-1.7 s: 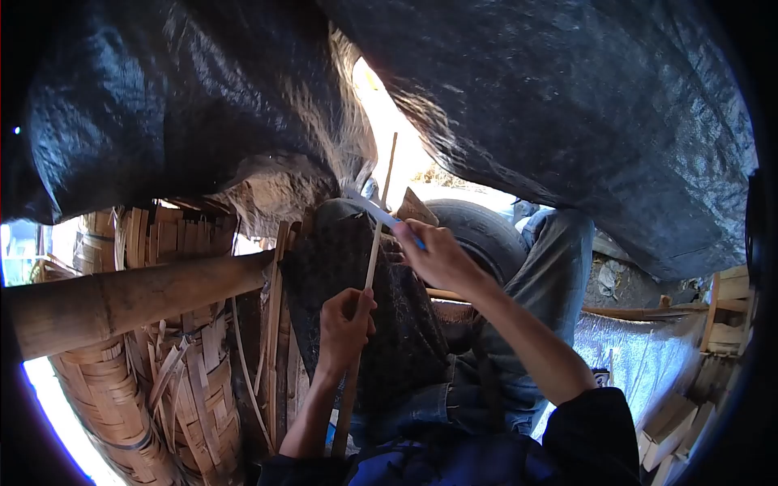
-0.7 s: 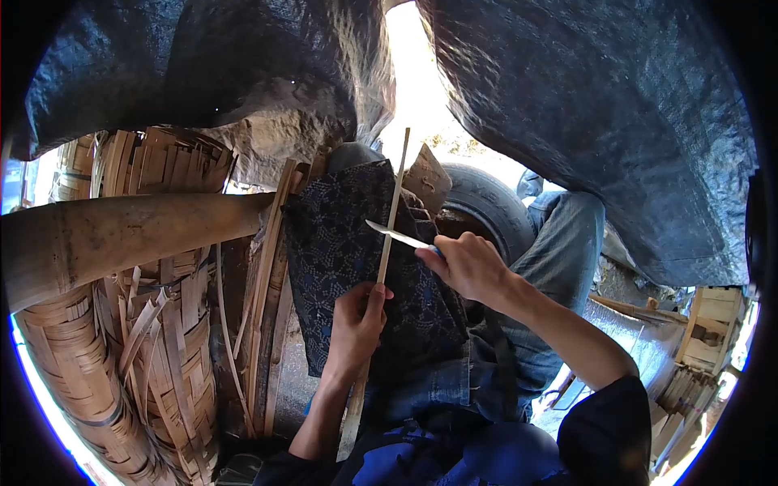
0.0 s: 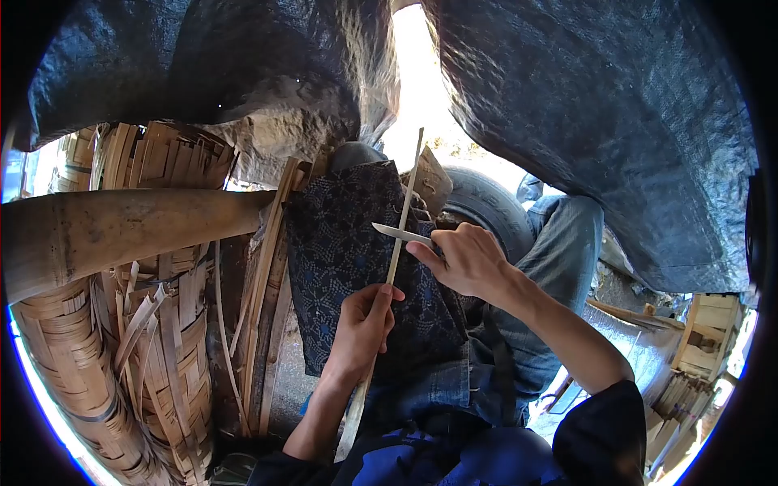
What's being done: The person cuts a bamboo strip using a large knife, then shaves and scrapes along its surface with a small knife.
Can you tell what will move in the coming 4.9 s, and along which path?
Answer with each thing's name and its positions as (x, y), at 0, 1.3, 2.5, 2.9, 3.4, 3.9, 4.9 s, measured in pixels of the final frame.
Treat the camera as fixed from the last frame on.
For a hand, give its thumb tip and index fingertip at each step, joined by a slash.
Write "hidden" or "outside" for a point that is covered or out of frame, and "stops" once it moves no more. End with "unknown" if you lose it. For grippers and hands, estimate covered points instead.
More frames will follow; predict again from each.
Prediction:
thin bamboo strip: (391, 275) (386, 264) (380, 277) (371, 281) (379, 288) (368, 268) (370, 283)
small knife with blue handle: (419, 239) (400, 190) (402, 203) (394, 245) (401, 181) (394, 241) hidden
left hand: (388, 286)/(402, 300) (374, 304)/(392, 334) (371, 328)/(376, 342) (363, 323)/(373, 341) (369, 353)/(370, 365) (348, 317)/(353, 329) (347, 345)/(351, 362)
right hand: (417, 248)/(453, 262) (396, 199)/(411, 215) (402, 211)/(432, 233) (386, 248)/(425, 264) (405, 192)/(428, 207) (392, 240)/(426, 260) (427, 152)/(440, 168)

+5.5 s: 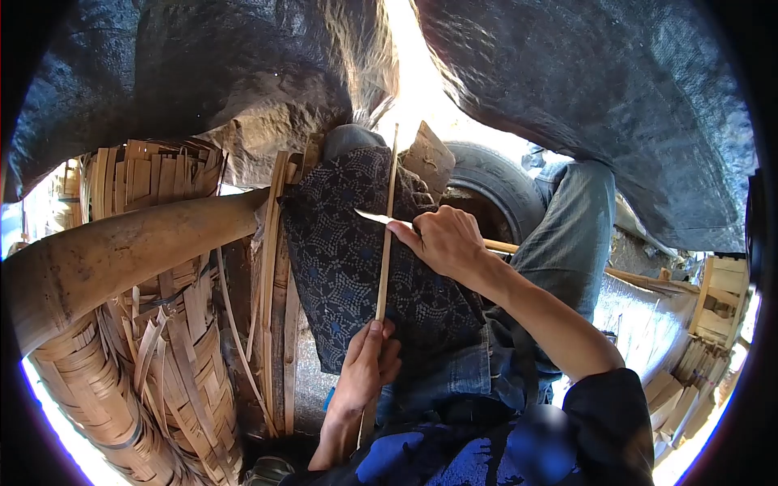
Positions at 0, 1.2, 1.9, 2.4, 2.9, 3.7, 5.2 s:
thin bamboo strip: (384, 277) (378, 283) (373, 274) (377, 278) (372, 275) (372, 279) (369, 288)
small knife with blue handle: (399, 224) (414, 156) (397, 223) (395, 224) (392, 225) hidden hidden
left hand: (374, 321)/(392, 339) (365, 338)/(382, 354) (375, 317)/(367, 313) (374, 331)/(379, 332) (357, 307)/(384, 314) (359, 329)/(372, 339) (364, 355)/(377, 367)
right hand: (393, 227)/(434, 244) (407, 157)/(443, 194) (389, 224)/(433, 241) (395, 131)/(431, 154) (394, 231)/(435, 249) (384, 143)/(426, 159) (417, 123)/(437, 160)

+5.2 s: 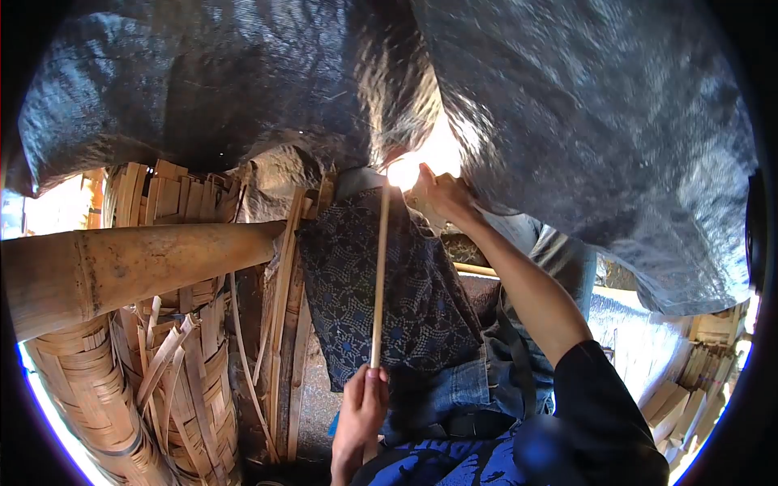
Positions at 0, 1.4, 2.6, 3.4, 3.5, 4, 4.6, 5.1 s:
thin bamboo strip: (378, 310) (390, 293) (385, 291) (370, 284) (369, 285) (368, 290) (395, 298) (376, 279)
small knife with blue handle: hidden hidden (436, 283) (393, 273) (393, 274) (391, 256) (406, 204) (389, 256)
left hand: (374, 369)/(385, 381) (378, 358)/(394, 370) (376, 337)/(392, 350) (360, 310)/(361, 338) (361, 312)/(360, 338) (361, 313)/(362, 341) (383, 325)/(383, 353) (368, 292)/(395, 301)
right hand: (418, 168)/(436, 200) (426, 181)/(450, 218) (451, 300)/(471, 300) (385, 277)/(427, 287) (385, 279)/(426, 287) (380, 264)/(419, 265) (409, 207)/(439, 229) (388, 259)/(425, 277)

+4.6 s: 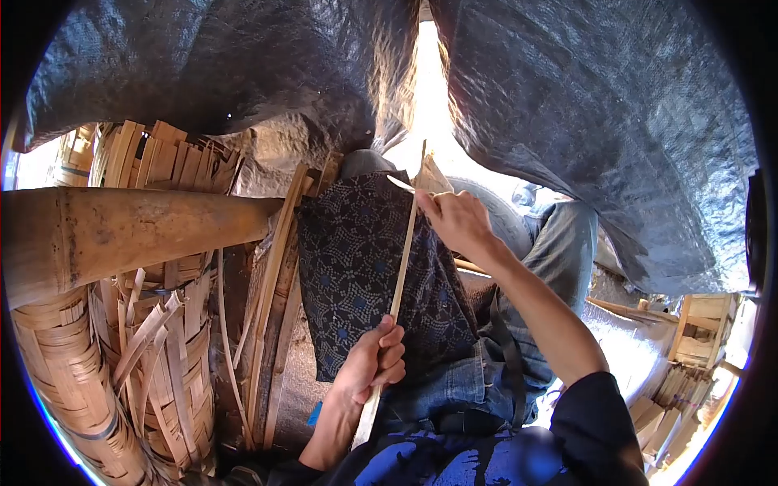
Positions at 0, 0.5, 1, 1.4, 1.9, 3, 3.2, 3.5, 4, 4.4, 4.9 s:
thin bamboo strip: (400, 287) (381, 265) (394, 273) (401, 258) (394, 248) (377, 260) (376, 263) (388, 257) (393, 273) (395, 273) (388, 257)
small knife with blue handle: (415, 191) (395, 242) (409, 243) (421, 181) (423, 158) (392, 211) (393, 190) (402, 253) (413, 262) (419, 184) (411, 190)
left hand: (384, 314)/(383, 344) (372, 278)/(398, 290) (393, 284)/(403, 294) (392, 288)/(408, 296) (379, 300)/(409, 308) (360, 304)/(366, 327) (362, 305)/(372, 330) (375, 286)/(391, 306) (385, 283)/(397, 298) (385, 292)/(397, 311) (368, 286)/(394, 311)
right hand: (420, 194)/(445, 220) (396, 245)/(430, 268) (400, 244)/(436, 263) (418, 181)/(444, 201) (404, 161)/(404, 183) (390, 215)/(423, 233) (395, 200)/(426, 218) (402, 254)/(434, 273) (405, 266)/(443, 281) (420, 189)/(448, 212) (390, 191)/(394, 210)

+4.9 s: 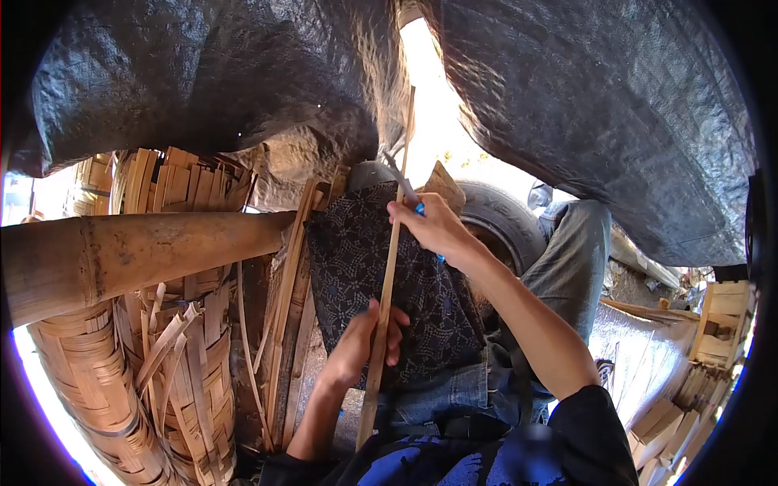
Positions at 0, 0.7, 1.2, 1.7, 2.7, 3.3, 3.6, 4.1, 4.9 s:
thin bamboo strip: (390, 267) (396, 291) (391, 297) (392, 303) (389, 292) (389, 293) (392, 287) (383, 291) (387, 284)
small knife with blue handle: (413, 200) (411, 247) (410, 244) (417, 184) (411, 264) (403, 190) (403, 212) (403, 255) (425, 231)
left hand: (371, 296)/(397, 319) (381, 321)/(389, 340) (376, 339)/(382, 360) (371, 369)/(375, 390) (383, 332)/(398, 352) (383, 340)/(398, 357) (381, 339)/(395, 357) (370, 324)/(373, 347) (371, 328)/(393, 343)
right hand: (392, 203)/(398, 220) (404, 253)/(434, 265) (405, 247)/(433, 258) (416, 178)/(430, 190) (404, 270)/(436, 276) (407, 193)/(429, 205) (428, 144)/(452, 177) (394, 257)/(429, 267) (422, 234)/(441, 257)

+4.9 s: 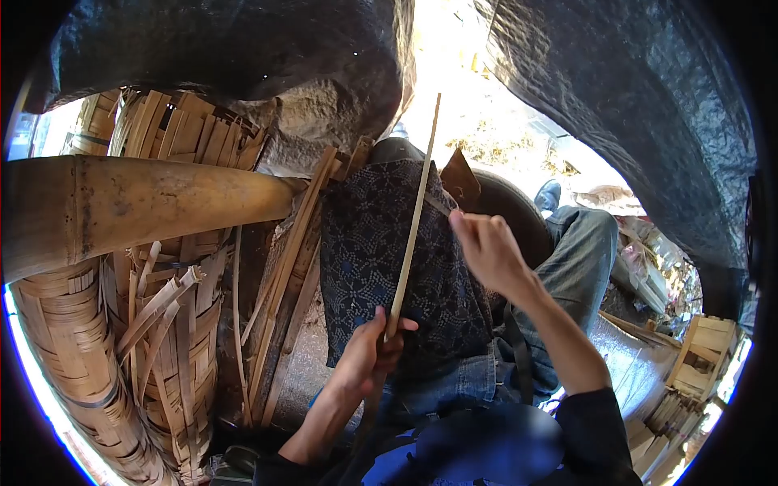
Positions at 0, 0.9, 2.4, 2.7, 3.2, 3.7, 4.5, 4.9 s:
thin bamboo strip: (406, 265) (410, 292) (423, 243) (394, 262) (394, 254) (398, 262) (416, 274) (424, 272)
small knife with blue handle: (452, 215) (431, 278) (450, 243) (422, 247) (412, 214) (431, 127) (439, 270) (444, 226)
left hand: (384, 309)/(406, 327) (403, 311)/(415, 321) (400, 292)/(417, 317) (378, 297)/(386, 316) (379, 295)/(385, 316) (378, 315)/(383, 335) (406, 305)/(419, 321) (411, 309)/(424, 324)
right hand: (451, 218)/(464, 243) (426, 276)/(454, 286) (448, 244)/(460, 259) (416, 249)/(446, 261) (409, 216)/(443, 230) (427, 131)/(451, 148) (430, 275)/(459, 285) (444, 233)/(464, 252)

